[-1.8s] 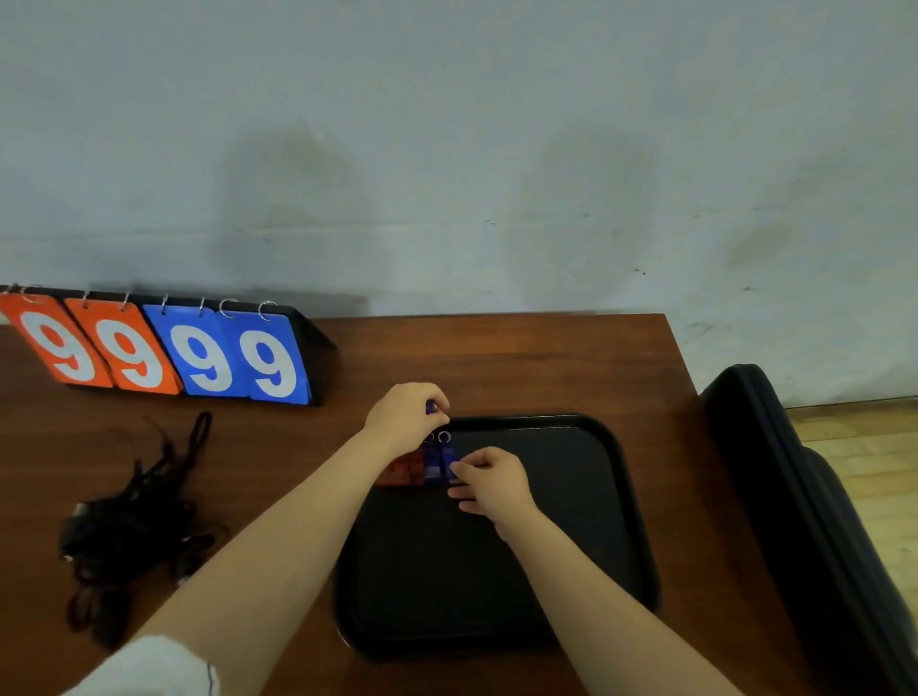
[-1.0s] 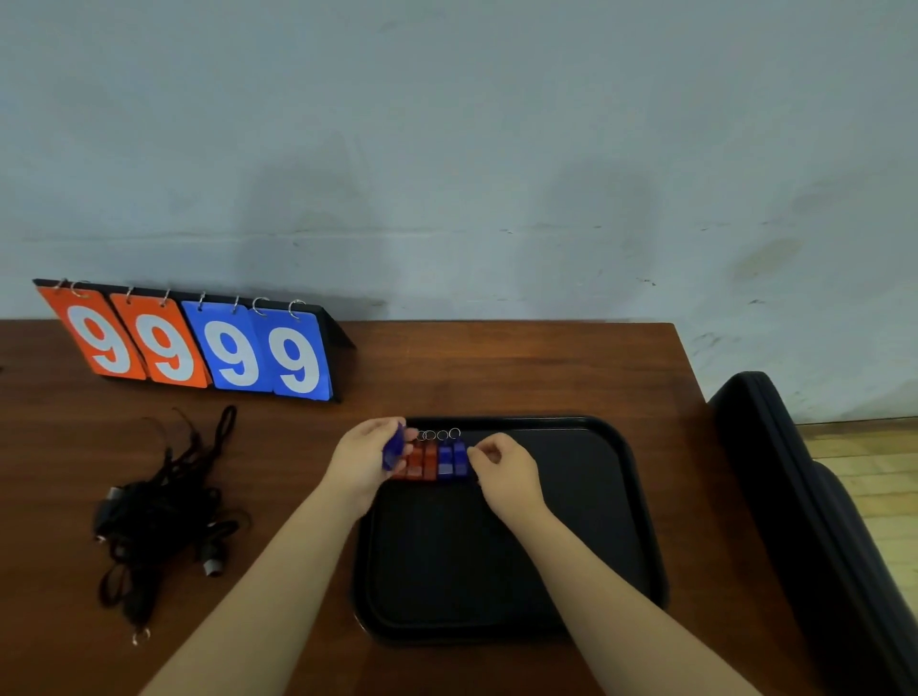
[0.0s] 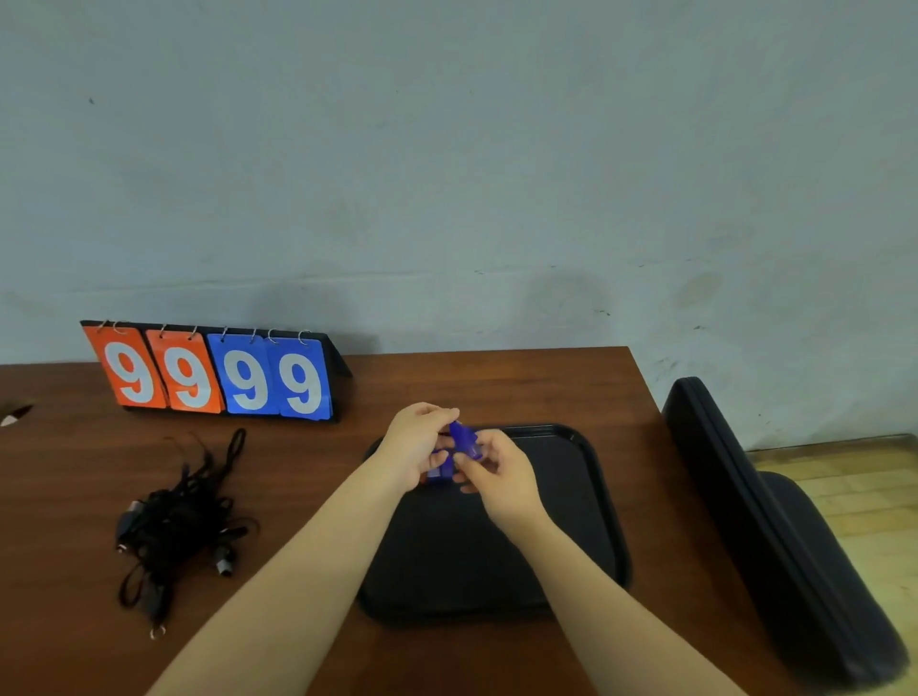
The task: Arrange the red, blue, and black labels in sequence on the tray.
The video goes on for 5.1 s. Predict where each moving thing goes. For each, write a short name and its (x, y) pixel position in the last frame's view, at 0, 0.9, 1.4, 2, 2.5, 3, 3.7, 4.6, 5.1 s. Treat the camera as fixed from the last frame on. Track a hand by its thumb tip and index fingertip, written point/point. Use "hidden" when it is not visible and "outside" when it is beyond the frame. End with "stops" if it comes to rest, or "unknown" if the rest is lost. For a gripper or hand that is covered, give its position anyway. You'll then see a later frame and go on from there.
blue whistle with ring: (465, 441) (461, 457) stops
black whistle with ring: (224, 558) (224, 558) (224, 558) (224, 558) (224, 558) (224, 558) (224, 551) (336, 513) (455, 488)
black whistle with ring: (155, 603) (155, 603) (155, 603) (155, 603) (155, 603) (155, 603) (155, 601) (286, 565) (361, 540)
left hand: (456, 410)/(455, 413) (464, 428)/(460, 432) (458, 418)/(452, 421) (372, 459)/(375, 452) (381, 462)/(378, 450) (327, 487)/(332, 480) (170, 602)/(129, 600) (266, 545)/(284, 542) (427, 473)/(436, 475)
right hand: (456, 455)/(459, 442) (469, 455)/(470, 456) (464, 460)/(465, 461) (464, 461)/(466, 455) (464, 460)/(467, 453) (405, 483)/(405, 479) (257, 603)/(199, 568) (325, 529)/(321, 510) (457, 507)/(452, 476)

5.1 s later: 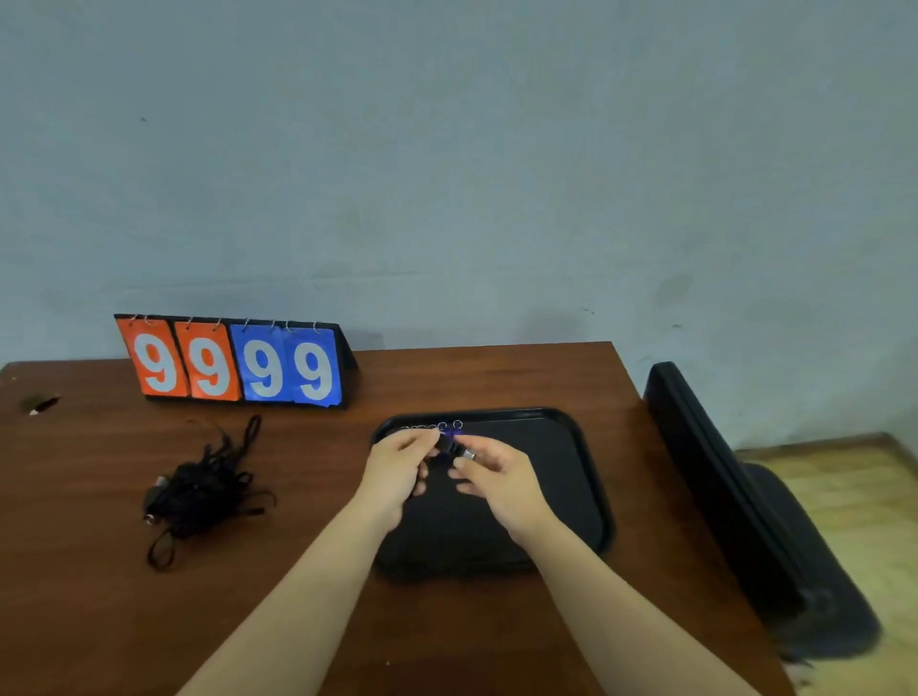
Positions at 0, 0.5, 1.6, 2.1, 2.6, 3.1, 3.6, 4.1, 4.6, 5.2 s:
black whistle with ring: (456, 449) (479, 459) (473, 441) stops
black whistle with ring: (374, 495) (431, 478) hidden hidden (461, 427) (488, 426) (495, 435) (486, 437) stops
left hand: (432, 433)/(440, 436) (463, 438)/(465, 443) (472, 415)/(473, 412) (455, 388)/(464, 397) (460, 407)/(475, 389) (474, 406)/(468, 385) (481, 408)/(477, 396) (486, 407)/(480, 397) (485, 411)/(477, 401) (478, 404)/(469, 396)
right hand: (458, 463)/(453, 437) (494, 473)/(491, 461) (480, 438)/(482, 440) (477, 433)/(478, 441) (470, 431)/(467, 425) (503, 436)/(500, 425) (510, 439)/(512, 437) (493, 438)/(493, 439) (489, 439)/(490, 441) (492, 431)/(495, 441)

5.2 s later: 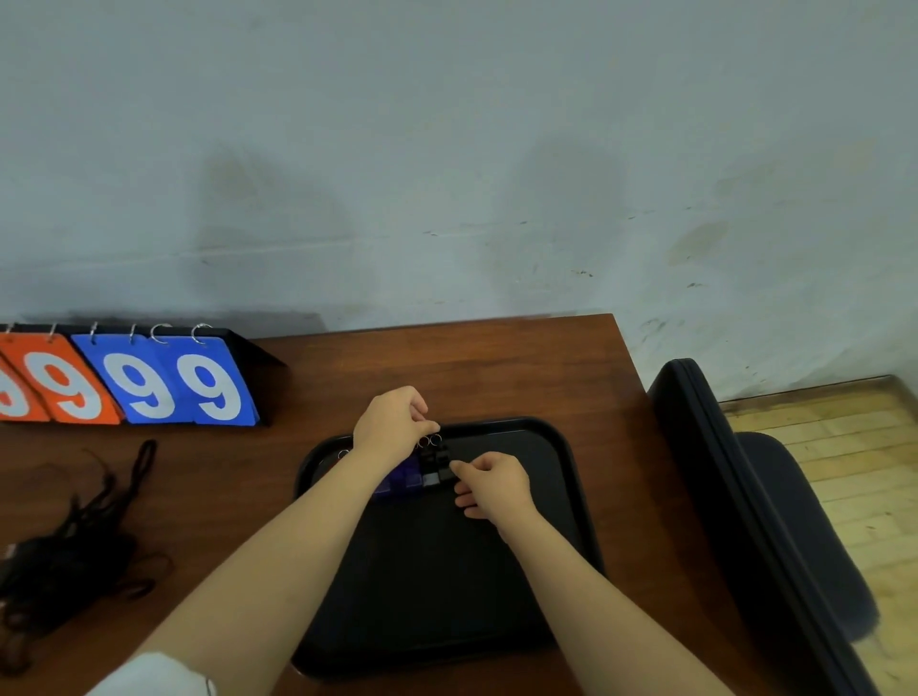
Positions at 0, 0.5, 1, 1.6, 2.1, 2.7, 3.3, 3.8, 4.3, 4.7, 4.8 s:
black whistle with ring: (4, 570) (4, 570) (4, 570) (6, 542) (8, 514) (330, 513) (480, 487) (469, 460) (459, 462) stops
left hand: (438, 420)/(427, 410) (309, 449)/(313, 463) outside (12, 537)/outside (7, 514)/(1, 502) (299, 494)/(300, 473) (460, 448)/(463, 445) (462, 422)/(464, 417) (451, 415)/(450, 408) (306, 435)/(312, 430) (302, 463)/(308, 461)
right hand: (455, 461)/(459, 473) (382, 502)/(378, 511) (172, 594)/(173, 614) (90, 622)/(92, 615) (129, 570)/(129, 578) (350, 533)/(351, 520) (492, 504)/(494, 501) (481, 467)/(479, 471) (468, 466)/(471, 469) (478, 452)/(476, 452) (471, 450)/(471, 447)

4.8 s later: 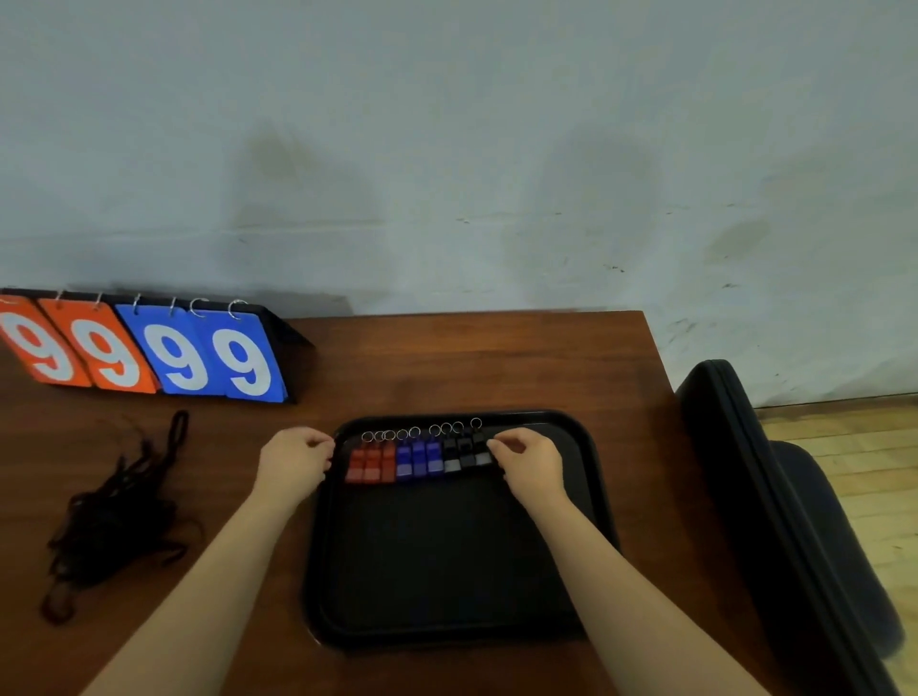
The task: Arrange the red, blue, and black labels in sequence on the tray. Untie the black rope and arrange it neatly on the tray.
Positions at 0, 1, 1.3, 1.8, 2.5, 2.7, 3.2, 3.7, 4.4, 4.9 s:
tangled bundle of black cords: (115, 525) (115, 525) (115, 525) (147, 589) (130, 602) (116, 595) (133, 560) (121, 580) (101, 547) (135, 504)
single black cord: hidden hidden hidden (196, 528) (49, 565) (10, 544) outside (163, 479) (229, 618) (239, 581)
left hand: (327, 442)/(333, 440) (334, 456)/(329, 444) (206, 516)/(172, 484) (126, 650)/(127, 659) (97, 549)/(111, 551) (76, 566)/(84, 565) (122, 568)/(58, 525) (127, 571)/(92, 559) (210, 562)/(235, 571) (156, 516)/(168, 527)
right hand: (493, 439)/(493, 437) (466, 451)/(475, 442) (359, 498)/(361, 488) (180, 583)/(187, 578) (54, 521)/(49, 525) (54, 441)/(31, 455) outside (314, 315)/(283, 308) (227, 677)/(258, 660) (300, 594)/(323, 615)

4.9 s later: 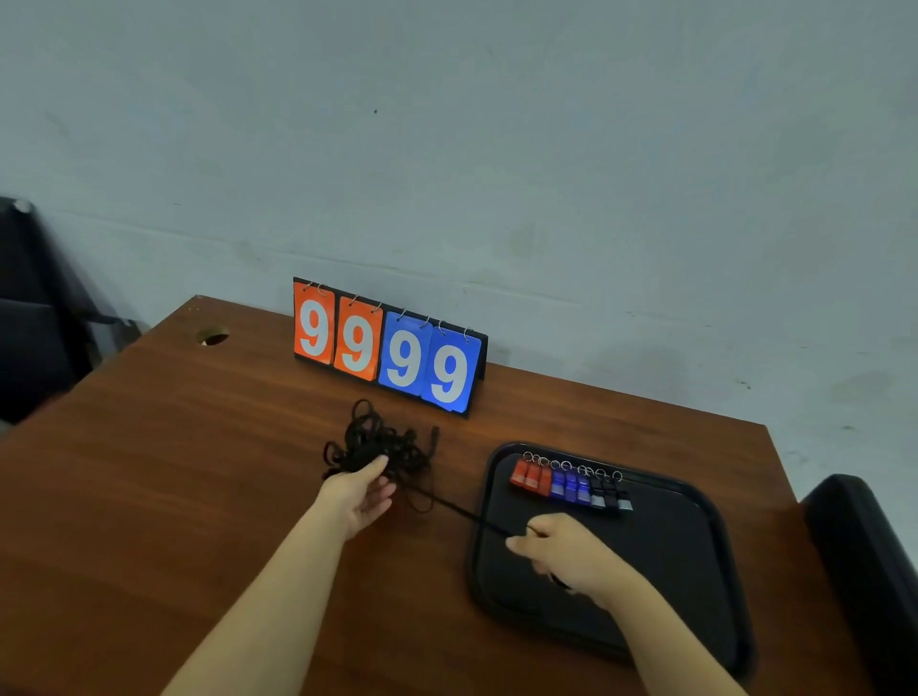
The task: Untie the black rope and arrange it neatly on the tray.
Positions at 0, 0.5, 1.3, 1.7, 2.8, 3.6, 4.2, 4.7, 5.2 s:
tangled bundle of black cords: (377, 446) (383, 479) (355, 479) (398, 495) (415, 482) (416, 526) (378, 484) (370, 493) (379, 480)
single black cord: (466, 514) (476, 523) (457, 518) (467, 501) (504, 437) (434, 396) (462, 427) (489, 426) (499, 443)
left hand: (385, 461)/(387, 473) (349, 474)/(355, 477) (302, 470)/(310, 468) (401, 540)/(400, 498) (337, 503)/(340, 503) (452, 497)/(448, 488) (358, 446)/(362, 448) (352, 461)/(351, 465) (348, 451)/(368, 462)
right hand: (508, 539)/(528, 556) (532, 543)/(557, 540) (507, 520)/(508, 532) (479, 499)/(467, 502) (500, 406)/(485, 345) (427, 417)/(410, 354) (479, 439)/(474, 381) (527, 420)/(530, 377) (532, 447)/(547, 403)

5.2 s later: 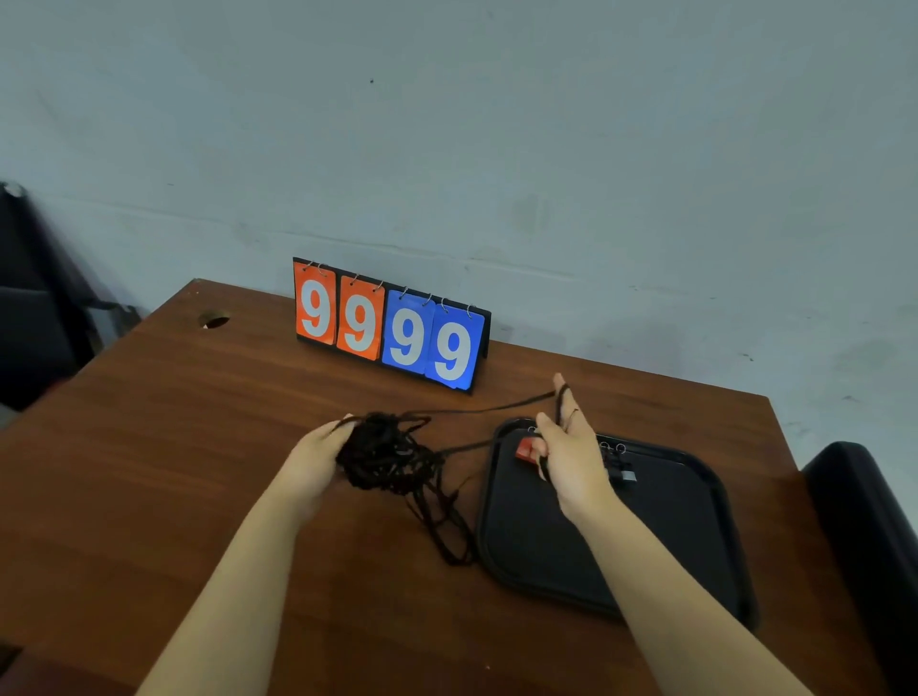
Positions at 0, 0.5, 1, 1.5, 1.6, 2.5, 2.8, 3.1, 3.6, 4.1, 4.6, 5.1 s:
tangled bundle of black cords: (387, 455) (340, 482) (376, 504) (316, 492) (315, 503) (299, 492) stops
single black cord: (505, 416) (492, 422) (508, 420) (518, 429) (513, 443) (604, 424) (565, 446) (552, 512) (660, 533) (644, 534) (610, 494) (602, 490)
left hand: (356, 426)/(376, 437) (301, 445)/(295, 451) (379, 462)/(385, 477) (241, 477)/(232, 485) (268, 482)/(252, 497) (381, 498)/(353, 466) (512, 435)/(567, 477) (489, 421)/(517, 426) (476, 465)/(486, 471) (477, 503)/(477, 502) (478, 460)/(477, 462) (475, 454)/(468, 457)
right hand: (538, 419)/(552, 375) (547, 410)/(551, 361) (561, 407)/(575, 361) (587, 407)/(591, 368) (568, 418)/(559, 380) (594, 402)/(571, 393) (543, 442)/(531, 443) (638, 550)/(626, 530) (852, 586)/(857, 611) (817, 572)/(810, 554) (753, 528)/(752, 522) (743, 520)/(740, 517)

